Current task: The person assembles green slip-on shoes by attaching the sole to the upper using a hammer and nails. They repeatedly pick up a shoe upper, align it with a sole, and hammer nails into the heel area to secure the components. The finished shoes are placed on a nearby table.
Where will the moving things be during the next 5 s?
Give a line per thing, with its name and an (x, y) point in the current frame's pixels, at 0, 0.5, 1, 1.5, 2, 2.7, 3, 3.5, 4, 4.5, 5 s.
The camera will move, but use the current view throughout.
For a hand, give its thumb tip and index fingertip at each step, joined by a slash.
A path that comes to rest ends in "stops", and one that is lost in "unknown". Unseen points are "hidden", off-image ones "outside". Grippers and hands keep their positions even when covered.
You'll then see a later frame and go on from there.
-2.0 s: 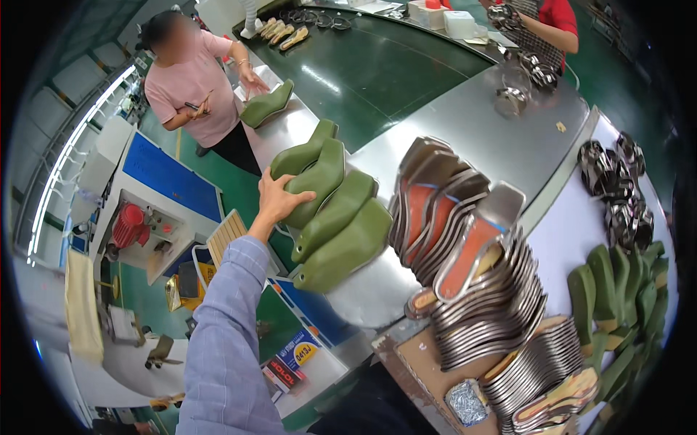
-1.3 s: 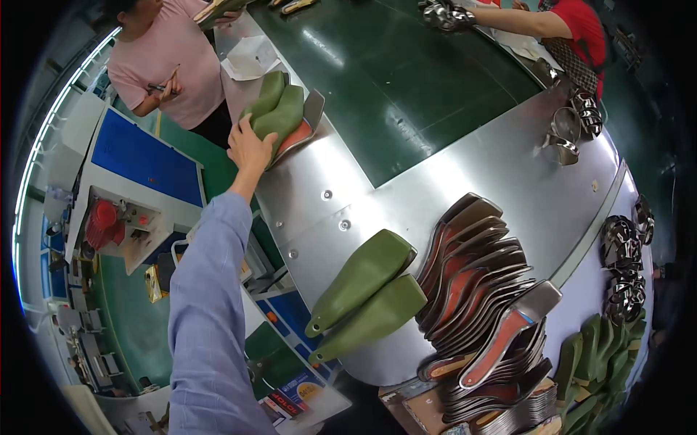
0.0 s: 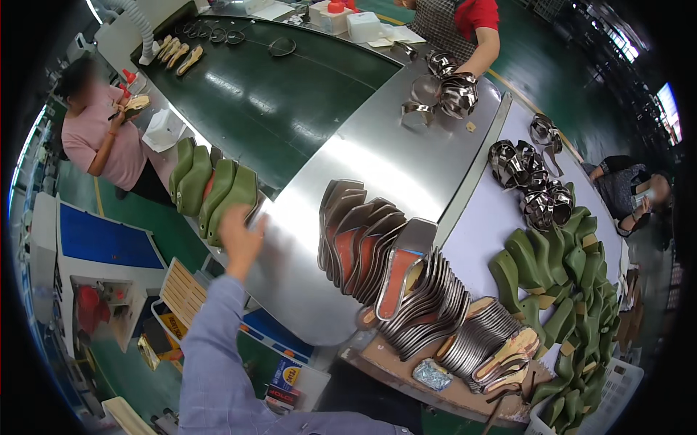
bunch of silver and orange insoles: (343, 225) (347, 222) (342, 210) (318, 210) (397, 264) (403, 258) stops
insole with yellow underside: hidden hidden hidden hidden hidden (333, 246) (326, 246) (416, 356) (531, 403) (490, 409) (451, 411)
green shoe last: (559, 323) (559, 323) (559, 323) (559, 323) (559, 323) (559, 323) (559, 323) (562, 323) (548, 434) (502, 410) (457, 434)
left hand: (271, 228)/(249, 212) (341, 237)/(323, 221) (331, 238)/(315, 219) (293, 221)/(275, 204) (376, 254)/(356, 227) (352, 249)/(339, 235) (347, 245)/(342, 234) (420, 342)/(429, 341) (504, 431)/(536, 396) (474, 410)/(479, 385) (445, 427)/(446, 394)
right hand: (434, 409)/(443, 402) (422, 422)/(424, 417) outside/(411, 432) outside (413, 430)/(412, 428) (485, 405)/(487, 399) (529, 376)/(530, 373) (538, 334)/(545, 329) (532, 428)/(525, 414) (474, 430)/(485, 401) (434, 428)/(450, 417)

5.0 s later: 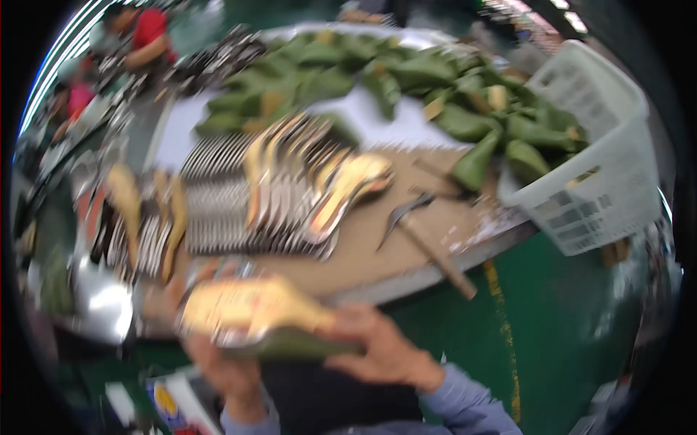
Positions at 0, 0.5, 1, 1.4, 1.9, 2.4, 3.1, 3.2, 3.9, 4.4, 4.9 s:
insole with yellow underside: (259, 307) (240, 324) (244, 338) (244, 324) (244, 334) (240, 334) (246, 344) stops
green shoe last: (278, 340) (248, 354) (253, 366) (250, 350) (252, 367) (249, 368) (251, 369) (251, 369) (252, 369) (258, 366) (258, 369)
wooden-handled hammer: (429, 246) (429, 246) (429, 246) (429, 246) (429, 246) (429, 246) (431, 239) (434, 241) (361, 339) (420, 305) (416, 319)
left hand: (195, 326)/(180, 272) (192, 353)/(186, 321) (183, 358)/(186, 337) (179, 328)/(176, 312) (221, 271)/(219, 265) (204, 266)/(198, 269) (294, 327)/(289, 320) (289, 328)/(285, 322) (296, 331)/(286, 326) (292, 357)/(267, 318) (294, 354)/(267, 325)
right hand: (332, 363)/(322, 325) (307, 339)/(291, 313) (302, 359)/(273, 338) (298, 347)/(280, 326) (295, 351)/(277, 327) (297, 353)/(275, 333) (445, 262)/(437, 241) (444, 260)/(438, 237) (396, 368)/(383, 349) (426, 351)/(434, 317) (426, 364)/(435, 337)

